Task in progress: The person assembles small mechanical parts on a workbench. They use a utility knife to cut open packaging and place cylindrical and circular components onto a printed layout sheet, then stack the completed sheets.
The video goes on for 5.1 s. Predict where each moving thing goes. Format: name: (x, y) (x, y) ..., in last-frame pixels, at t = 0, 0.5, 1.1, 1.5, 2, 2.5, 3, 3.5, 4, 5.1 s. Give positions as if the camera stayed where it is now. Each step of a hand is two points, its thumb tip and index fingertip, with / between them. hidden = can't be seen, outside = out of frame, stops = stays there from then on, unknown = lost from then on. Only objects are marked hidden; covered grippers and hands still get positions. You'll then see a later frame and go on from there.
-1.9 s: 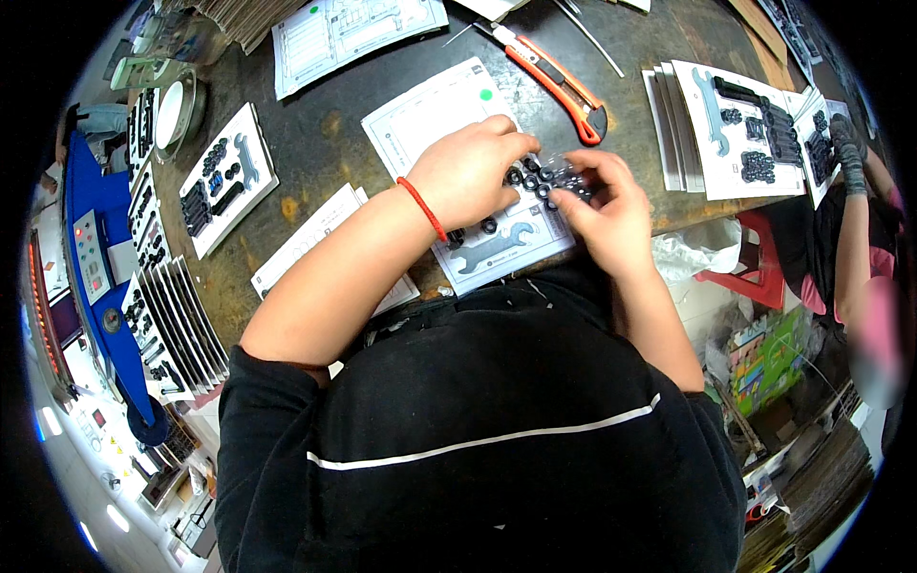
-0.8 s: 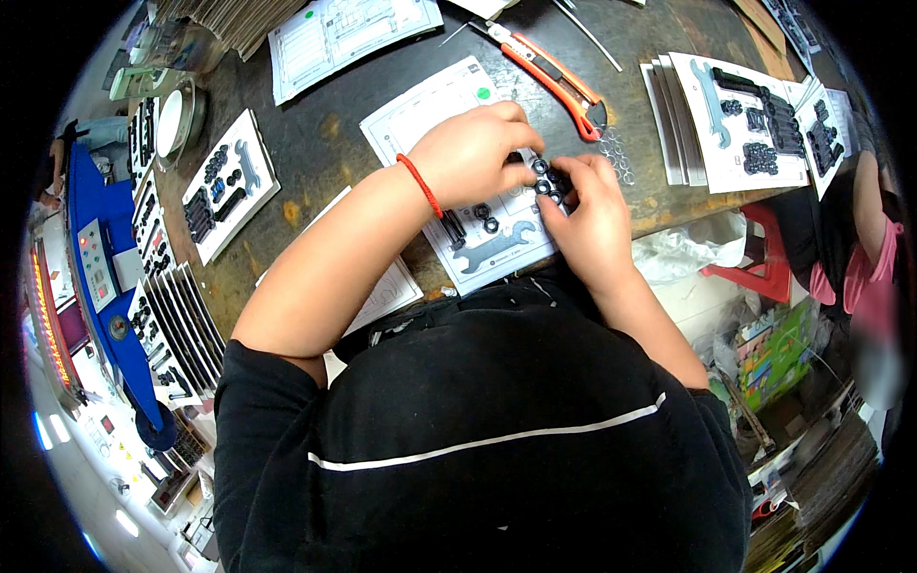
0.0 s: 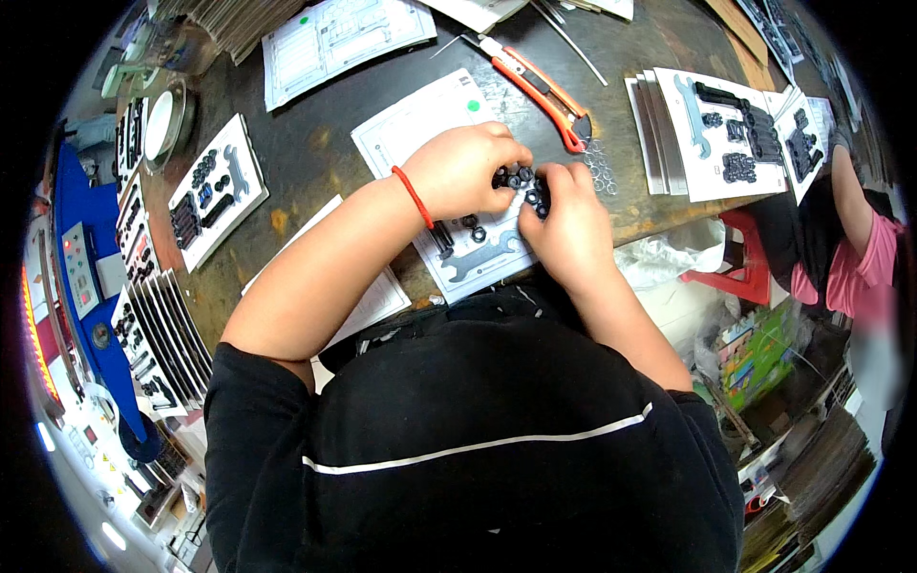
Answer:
orange utility knife: (537, 89) (537, 89) (537, 89) (537, 89) (537, 89) (537, 89) (537, 89) (537, 89) (537, 89) (570, 173)
bunch of black nuts: (510, 178) (300, 208) (253, 283) (249, 290) (321, 246) (310, 257) (307, 256) (308, 256) (311, 255) (290, 269)
bunch of black nuts: (537, 196) (549, 189) (556, 172) (378, 218) (329, 243) (318, 248) (317, 248) (312, 251) stops
left hand: (504, 193)/(523, 162) (309, 228)/(304, 192) (258, 297)/(247, 274) (259, 299)/(249, 275) (318, 268)/(315, 239) (315, 272)/(306, 245) (314, 271)/(302, 244) (314, 270)/(303, 245) (315, 269)/(302, 243) (462, 258)/(420, 165)
right hand: (531, 208)/(543, 177) (546, 205)/(552, 175) (551, 191)/(560, 156) (403, 226)/(376, 194) (348, 254)/(322, 230) (336, 259)/(318, 237) (339, 260)/(316, 235) (337, 259)/(310, 237) (337, 253)/(308, 236) (589, 208)/(580, 164)

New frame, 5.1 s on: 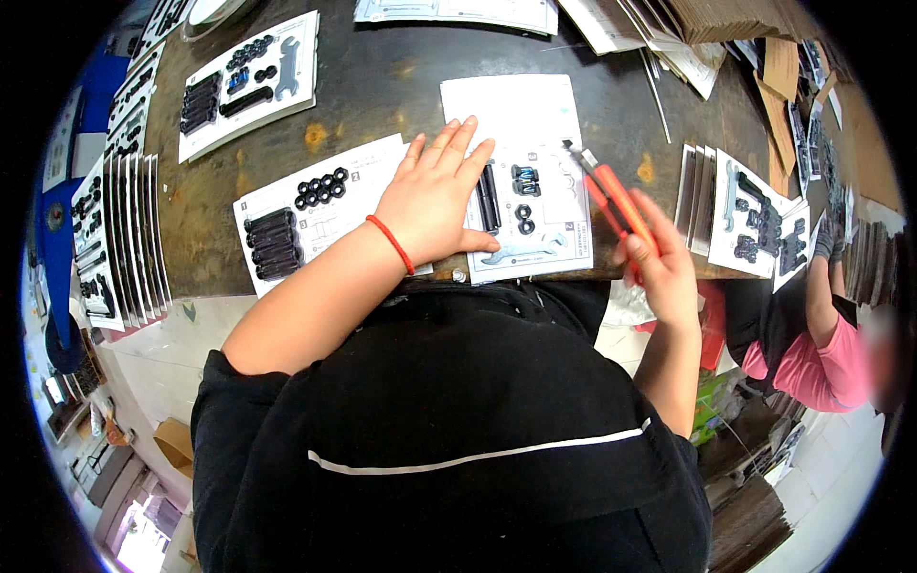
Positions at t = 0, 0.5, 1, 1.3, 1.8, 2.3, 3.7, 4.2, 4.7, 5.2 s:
orange utility knife: (616, 203) (597, 259) (544, 231) (559, 251) (587, 240) (635, 224) (640, 158) stops
short black screws with blue threads: (526, 179) (526, 179) (526, 179) (526, 179) (526, 179) (526, 179) (526, 179) (545, 185) (577, 161) (483, 184)
left hand: (491, 244)/(489, 140) (491, 242)/(486, 141) (518, 227)/(496, 142) (515, 225)/(501, 146) (513, 223)/(500, 146) (484, 223)/(500, 146) (479, 224)/(502, 145) (478, 221)/(502, 145) (490, 218)/(506, 140) (469, 187)/(484, 181)
right hand: (626, 239)/(628, 199) (615, 287)/(612, 248) (549, 286)/(553, 228) (569, 300)/(565, 241) (612, 284)/(594, 241) (660, 267)/(643, 225) (533, 206)/(543, 162) (534, 197)/(543, 171) (588, 146)/(584, 144) (506, 164)/(487, 152)

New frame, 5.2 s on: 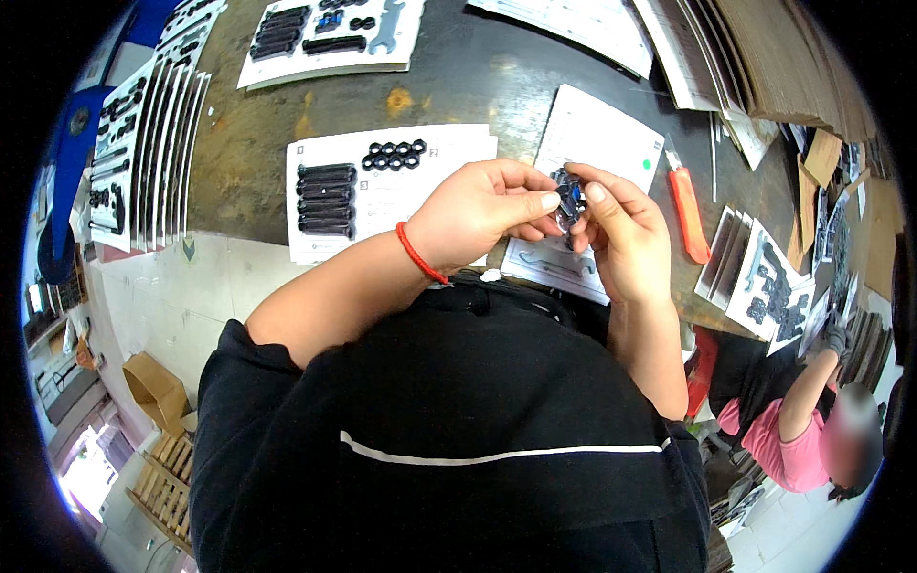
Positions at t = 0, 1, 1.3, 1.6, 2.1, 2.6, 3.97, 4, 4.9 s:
orange utility knife: (686, 209) (686, 209) (686, 209) (686, 209) (678, 196) (685, 195) (522, 253) (514, 236) (490, 270)
short black screws with blue threads: (569, 198) (361, 207) (374, 206) (378, 200) stops
left hand: (552, 197)/(560, 195) (378, 259)/(371, 245) (342, 216)/(332, 204) (343, 216)/(335, 203) (369, 236)/(365, 222) (537, 262)/(556, 195) (531, 240)/(548, 223) (515, 216)/(527, 209) (484, 292)/(460, 274)
right hand: (589, 185)/(569, 168) (404, 200)/(388, 191) (413, 219)/(411, 190) (407, 215)/(407, 189) (641, 200)/(663, 176) (681, 215)/(699, 195) (563, 269)/(540, 239) (560, 263)/(549, 232) (569, 238)/(581, 214)

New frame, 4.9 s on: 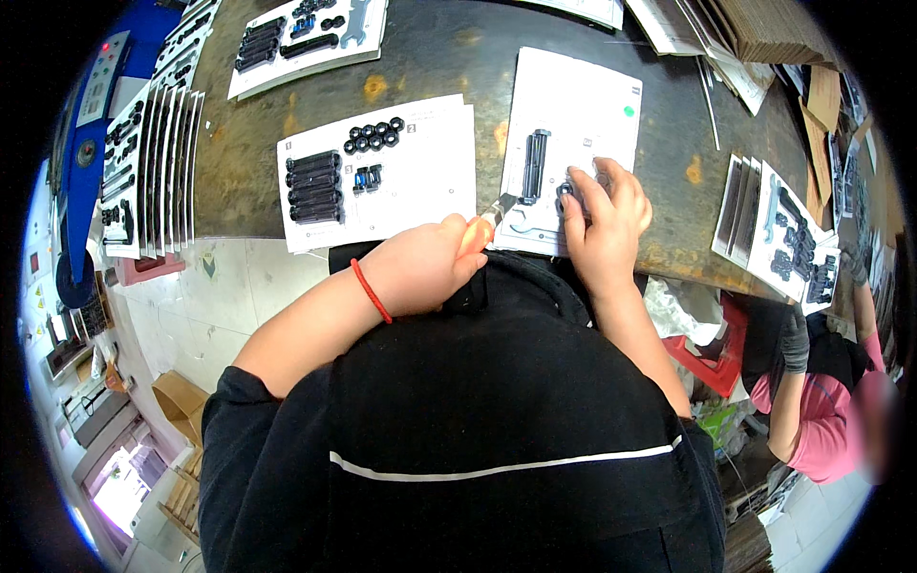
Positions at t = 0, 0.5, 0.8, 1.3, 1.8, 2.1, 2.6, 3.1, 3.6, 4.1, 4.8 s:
orange utility knife: (477, 235) (557, 228) (599, 257) (587, 233) (588, 243) (629, 246) (611, 141) (701, 138) stops
hardware card with green sticker and wrench: (570, 149) (570, 149) (570, 149) (570, 149) (570, 149) (570, 149) (570, 149) (576, 167) stops
pair of long black bolts: (534, 166) (534, 166) (534, 166) (534, 166) (534, 166) (534, 166) (534, 166) (545, 151) (543, 151) (531, 158) (536, 167)
left hand: (480, 264)/(456, 249) (554, 216)/(552, 174) (511, 292)/(538, 259) (510, 279)/(543, 244) (507, 278)/(542, 246) (517, 260)/(527, 234) (555, 178)/(510, 173) (545, 183)/(512, 176) (538, 184)/(504, 180) (525, 184)/(498, 181) (524, 196)/(505, 185)
right hand: (567, 202)/(575, 175) (581, 259)/(539, 217) (601, 276)/(599, 217) (606, 252)/(584, 215) (602, 273)/(586, 238) (624, 268)/(629, 225) (631, 153)/(621, 137) (609, 167)/(615, 132) (549, 172)/(557, 144) (541, 166)/(539, 130) (563, 156)/(569, 131)

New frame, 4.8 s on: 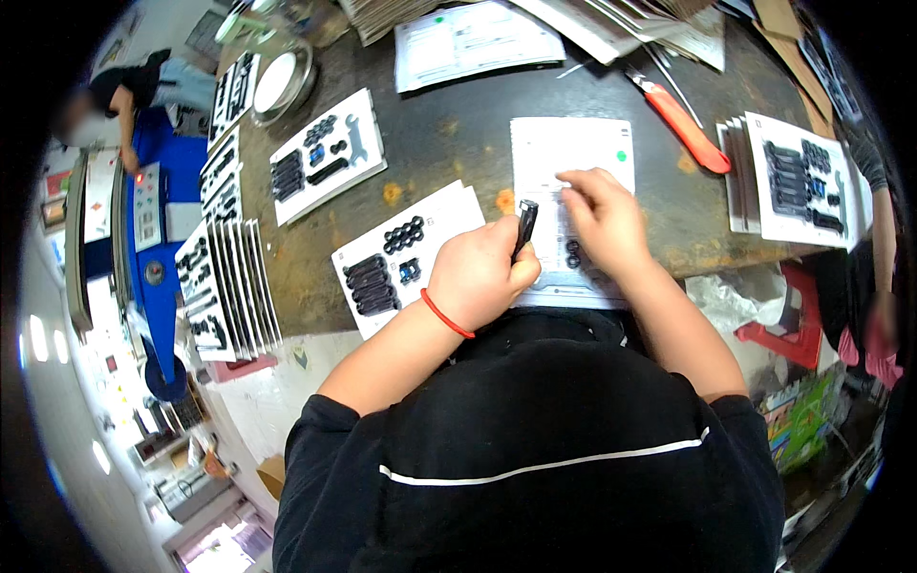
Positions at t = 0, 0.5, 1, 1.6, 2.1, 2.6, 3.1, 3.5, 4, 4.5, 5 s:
orange utility knife: (683, 125) (683, 125) (683, 125) (683, 125) (683, 125) (683, 125) (674, 103) (646, 281) (637, 318) (605, 298) (621, 298)
pair of long black bolts: (524, 229) (492, 273) (434, 296) (412, 301) (423, 295) stops
left hand: (531, 252)/(514, 248) (521, 297)/(522, 294) (496, 331)/(494, 325) (432, 326)/(420, 320) (429, 306)/(416, 288) (429, 316)/(417, 303) (552, 297)/(551, 268) (556, 288)/(551, 260) (557, 285)/(550, 262) (564, 255)/(553, 190) (562, 265)/(552, 185)
right hand: (558, 203)/(556, 178) (520, 249)/(506, 243) (461, 284)/(458, 285) (470, 292)/(457, 271) (471, 289)/(467, 270) (532, 234)/(527, 208) (668, 120)/(677, 88) (655, 261)/(642, 225) (644, 306)/(626, 279) (605, 328)/(605, 268) (621, 324)/(615, 271)

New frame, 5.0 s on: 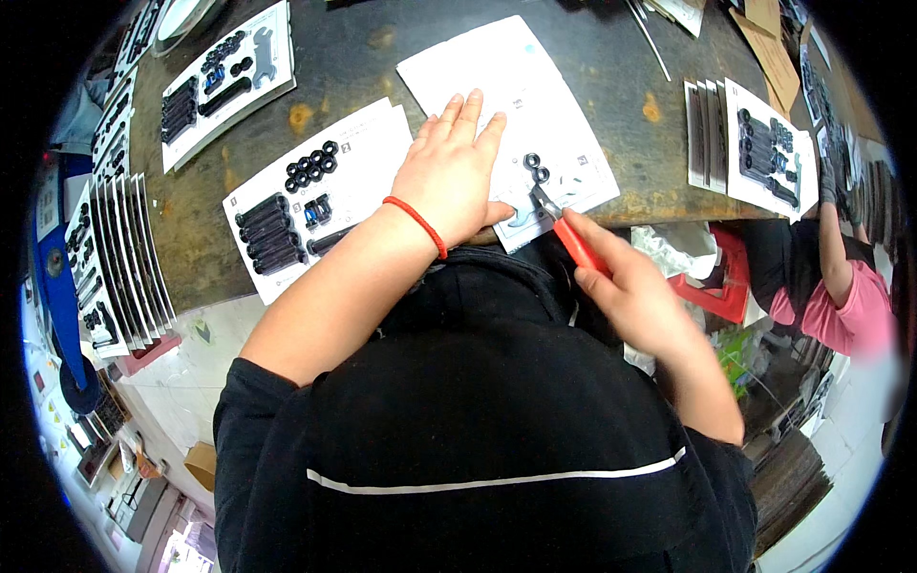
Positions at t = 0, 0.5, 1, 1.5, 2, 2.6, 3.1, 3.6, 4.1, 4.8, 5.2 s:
orange utility knife: (576, 242) (615, 182) (617, 143) (617, 148) (652, 73) (652, 73) (652, 73) (652, 73) (652, 73) (641, 48) (626, 185)
hardware card with green sticker and wrench: (510, 129) (504, 130) (540, 136) (542, 132) (543, 129) (541, 120) (541, 120) (541, 120) (541, 120) (541, 120) (538, 130)
pair of black nuts: (536, 168) (536, 168) (536, 168) (536, 168) (566, 172) (570, 168) (515, 147) (353, 205) stops
left hand: (502, 203)/(499, 112) (499, 205)/(500, 113) (491, 204)/(533, 118) unknown
right hand: (580, 271)/(570, 211) (639, 196)/(601, 166) (637, 135)/(603, 132) (646, 142)/(611, 137) (558, 181)/(574, 151) (568, 184)/(574, 164) (520, 164)/(528, 144) (391, 206)/(379, 184) (473, 154)/(470, 124) (639, 67)/(659, 54) (631, 210)/(638, 170)

